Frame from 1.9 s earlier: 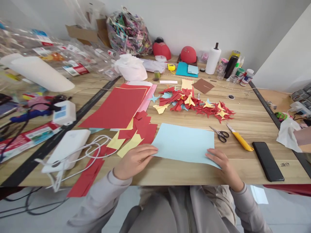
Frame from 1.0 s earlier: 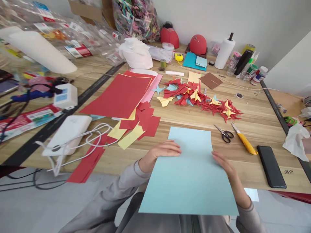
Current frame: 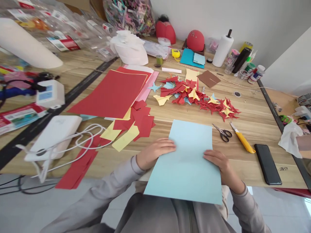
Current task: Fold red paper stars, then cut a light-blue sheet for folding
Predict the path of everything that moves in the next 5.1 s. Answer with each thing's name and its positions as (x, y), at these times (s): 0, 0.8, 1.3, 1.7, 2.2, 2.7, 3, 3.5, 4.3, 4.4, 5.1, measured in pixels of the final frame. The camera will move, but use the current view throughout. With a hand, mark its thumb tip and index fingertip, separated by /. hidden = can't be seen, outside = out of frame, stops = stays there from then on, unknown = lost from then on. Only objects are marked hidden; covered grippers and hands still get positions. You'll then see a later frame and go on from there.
light-blue paper sheet: (189, 161) (193, 127) (189, 126) (189, 128) (190, 130) (191, 134) (192, 131) (192, 130) (194, 132) (194, 132) (192, 131)
left hand: (170, 156)/(177, 152) (175, 133)/(174, 136) (177, 129)/(178, 130) (172, 128)/(169, 116) (172, 128)/(173, 117) (185, 144)/(191, 136) (183, 142)/(188, 133) (183, 141)/(185, 129) stops
right hand: (209, 167)/(203, 157) (213, 132)/(219, 143) (206, 127)/(210, 135) (205, 127)/(210, 135) (206, 129)/(213, 136) (206, 127)/(210, 135) (207, 127)/(209, 134) (207, 127)/(210, 133) (207, 128)/(210, 135) (207, 128)/(210, 135) (207, 126)/(210, 131)

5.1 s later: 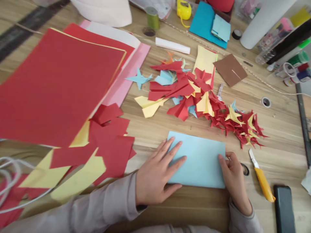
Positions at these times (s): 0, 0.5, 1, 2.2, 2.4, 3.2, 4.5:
left hand: (181, 183)/(186, 158) (180, 178)/(187, 159) (179, 179)/(187, 159) (180, 182)/(187, 160) (181, 181)/(187, 160) (180, 180)/(187, 160) (189, 159)/(183, 160)
right hand: (219, 157)/(220, 159) (219, 156)/(223, 154) (219, 156)/(222, 154) (219, 157)/(220, 150) (219, 157)/(219, 149) (220, 156)/(218, 148) (220, 153)/(217, 145)

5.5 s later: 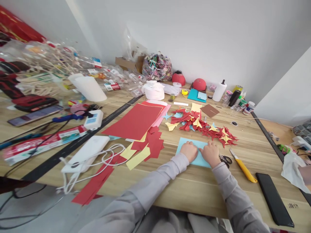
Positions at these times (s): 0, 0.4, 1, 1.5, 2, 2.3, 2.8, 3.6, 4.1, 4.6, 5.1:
left hand: (198, 151)/(193, 150) (198, 152)/(195, 146) (198, 152)/(196, 144) (199, 153)/(200, 144) (198, 153)/(200, 144) (197, 153)/(200, 144) (197, 153)/(199, 144) (192, 148)/(188, 138) (198, 153)/(196, 145) (188, 151)/(187, 142) (205, 173)/(203, 157)
right hand: (200, 148)/(205, 149) (200, 148)/(206, 150) (200, 149)/(207, 149) (200, 149)/(207, 149) (195, 149)/(201, 143) (194, 151)/(200, 143) (196, 152)/(201, 144) (197, 152)/(201, 143) (199, 152)/(200, 144) (201, 154)/(204, 146) (202, 154)/(204, 146)

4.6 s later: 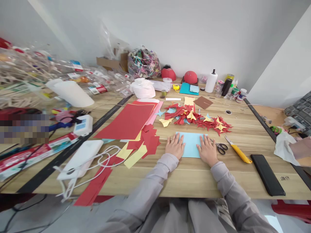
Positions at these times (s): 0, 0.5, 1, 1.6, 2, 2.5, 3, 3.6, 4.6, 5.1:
left hand: (184, 143)/(183, 135) (203, 162)/(200, 147) (198, 168)/(194, 151) (195, 158)/(192, 146) (192, 159)/(193, 145) (187, 163)/(186, 149) (191, 167)/(193, 152) (193, 164)/(191, 152) (175, 159)/(177, 151) (175, 160)/(176, 152)
right hand: (198, 145)/(200, 137) (199, 145)/(200, 137) (199, 144)/(201, 137) (197, 139)/(198, 133) (188, 151)/(191, 141) unknown

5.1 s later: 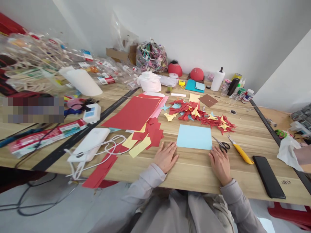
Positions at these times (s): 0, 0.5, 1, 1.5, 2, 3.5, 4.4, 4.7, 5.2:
left hand: (177, 154)/(178, 146) (176, 155)/(177, 145) (197, 158)/(196, 148) (191, 154)/(189, 148) (178, 151)/(179, 147) (189, 151)/(190, 151) (180, 155)/(183, 149) (184, 154)/(185, 149) (194, 146)/(198, 141)
right hand: (211, 154)/(210, 151) (211, 154)/(212, 150) (198, 155)/(194, 148) (202, 155)/(198, 151) (213, 157)/(209, 152) (204, 154)/(202, 151) (204, 154)/(201, 152) (203, 153)/(202, 152) (198, 154)/(196, 148)

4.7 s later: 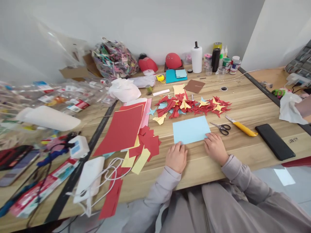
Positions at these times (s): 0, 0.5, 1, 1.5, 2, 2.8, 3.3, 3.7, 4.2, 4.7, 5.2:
light-blue paper sheet: (191, 130) (190, 128) (188, 128) (185, 130) (186, 129) (188, 129) (188, 129) (187, 130) (192, 145) (191, 145) (191, 135)
yellow utility knife: (242, 127) (242, 127) (242, 127) (242, 127) (242, 127) (238, 122) (229, 125) (221, 128) stops
left hand: (187, 150)/(186, 145) (194, 138)/(197, 131) (194, 138)/(195, 130) (198, 142)/(199, 135) (186, 148)/(185, 140) (184, 143)/(176, 132) (194, 129)/(185, 119) (192, 129)/(186, 120) (191, 145)/(192, 134) (191, 149)/(190, 140) (199, 149)/(189, 134)
right hand: (205, 142)/(204, 141) (201, 145)/(196, 139) (204, 140)/(204, 139) (203, 141)/(201, 138) (203, 141)/(201, 139) (240, 128)/(243, 122) unknown

